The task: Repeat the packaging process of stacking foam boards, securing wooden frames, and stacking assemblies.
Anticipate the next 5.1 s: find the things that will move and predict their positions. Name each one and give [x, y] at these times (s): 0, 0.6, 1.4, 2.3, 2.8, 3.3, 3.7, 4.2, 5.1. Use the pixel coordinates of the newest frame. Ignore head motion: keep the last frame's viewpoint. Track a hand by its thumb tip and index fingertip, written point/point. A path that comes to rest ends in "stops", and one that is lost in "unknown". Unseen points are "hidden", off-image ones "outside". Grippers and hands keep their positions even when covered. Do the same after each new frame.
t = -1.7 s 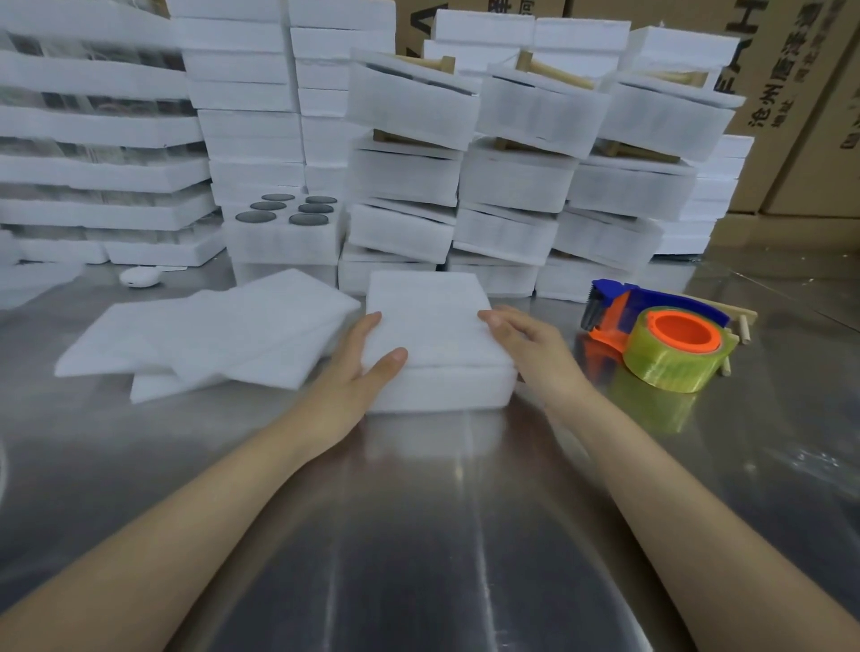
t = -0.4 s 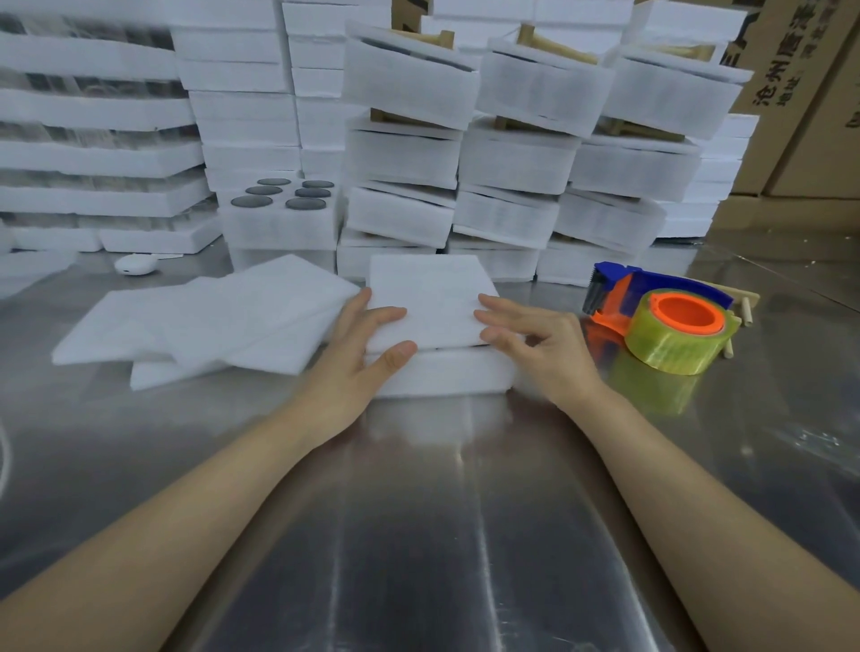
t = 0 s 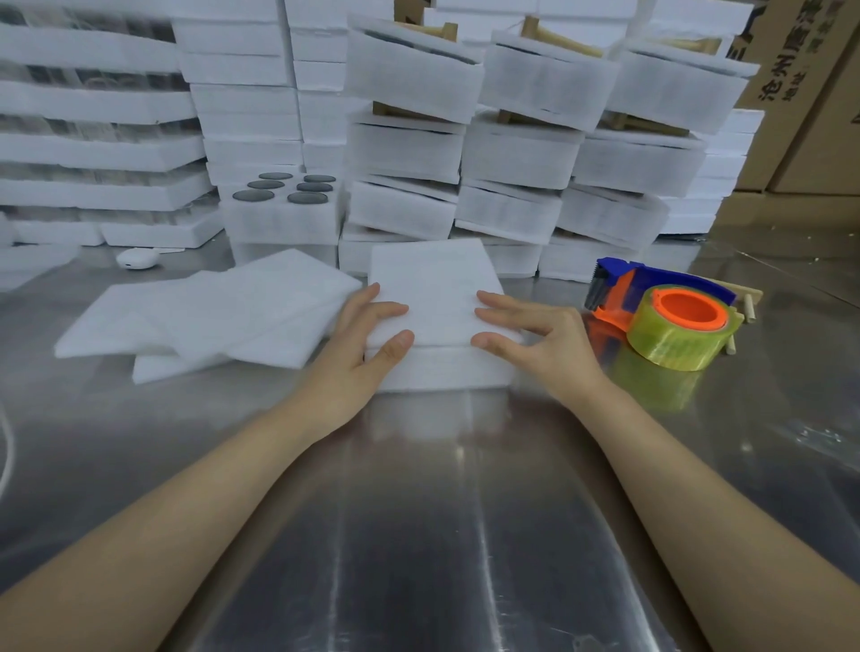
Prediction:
white foam box: [438, 364] [438, 364] [438, 364] [438, 364] [438, 364] [438, 364] [438, 364] [439, 358] [476, 368]
white foam cover board: [434, 293] [433, 296] [442, 299] [441, 300] [441, 300] [441, 300] [441, 300] [440, 298] [472, 305]
three-peg wooden frame: [735, 316] [735, 316] [735, 316] [739, 308] [690, 177] [437, 266] [435, 276] [441, 275] [473, 283]
blue and orange tape dispenser: [666, 315] [666, 315] [666, 315] [666, 315] [666, 315] [666, 315] [666, 315] [666, 315] [609, 241]
left hand: [407, 336]/[414, 310] [410, 338]/[418, 318] [436, 305]/[407, 310] [428, 307]/[407, 317] [432, 304]/[414, 312] [404, 270]/[391, 236] [414, 296]/[408, 271] [352, 268]/[374, 264] [337, 278]/[356, 290]
right hand: [475, 341]/[474, 308] [467, 337]/[475, 326] [691, 264]/[681, 238] [738, 331]/[736, 326] [704, 240]/[708, 222] [473, 306]/[473, 291] [473, 305]/[468, 303] [605, 256]/[596, 236] [631, 281]/[624, 279]

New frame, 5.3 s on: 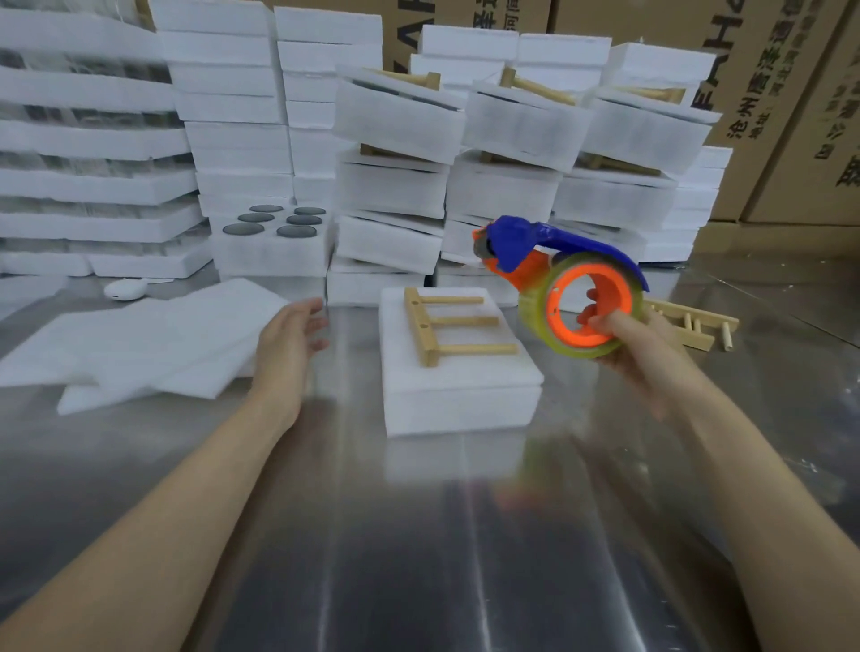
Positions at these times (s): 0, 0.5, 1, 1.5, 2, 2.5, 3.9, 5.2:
blue and orange tape dispenser: [564, 286] [536, 287] [534, 286] [658, 307] [636, 267] [626, 290] [624, 314] [652, 307]
left hand: [302, 309]/[320, 299] [423, 275]/[458, 307] [427, 286]/[459, 297] [237, 253]/[250, 268] [278, 267]/[295, 291] [303, 291]/[307, 308] [502, 295]/[496, 300] [519, 313]/[527, 322]
right hand: [587, 320]/[583, 296] [549, 336]/[567, 270] [550, 330]/[572, 260] [694, 314]/[723, 265] [657, 275]/[681, 237] [645, 306]/[660, 272] [647, 331]/[656, 289] [703, 327]/[707, 277]

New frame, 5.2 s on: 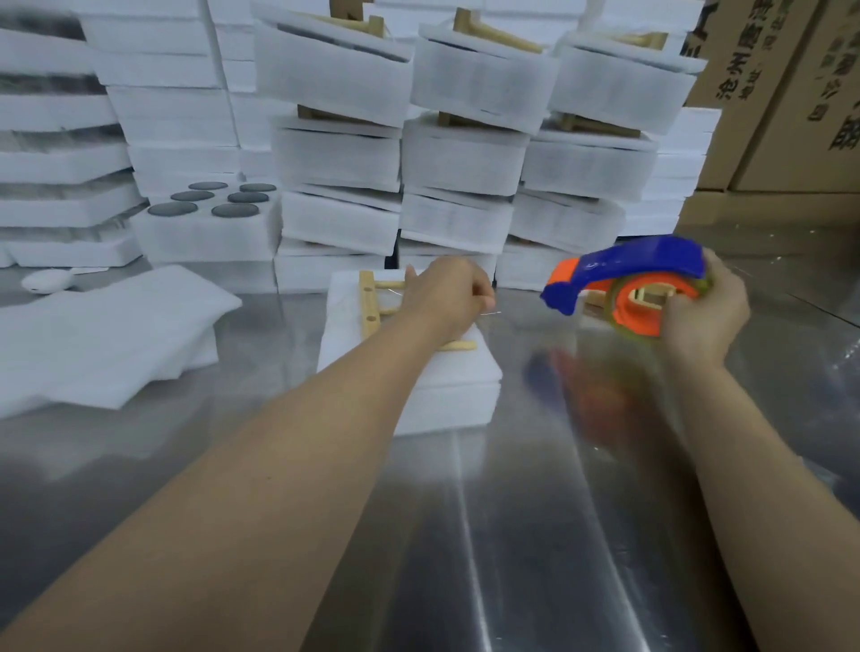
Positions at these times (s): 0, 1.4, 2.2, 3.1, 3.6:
white foam box: [443, 401] [443, 401] [408, 397] [405, 376] [415, 372]
white foam cover board: [407, 328] [407, 328] [397, 331] [397, 313] [401, 310]
blue and orange tape dispenser: [629, 285] [623, 325] stops
left hand: [482, 296]/[490, 307] [444, 268]/[451, 239] [327, 321]/[354, 337] [247, 289]/[260, 286] [345, 324]/[346, 337]
right hand: [684, 306]/[689, 250] [470, 318]/[458, 313] [467, 313]/[445, 333] [455, 296]/[459, 281] [436, 314]/[450, 297]

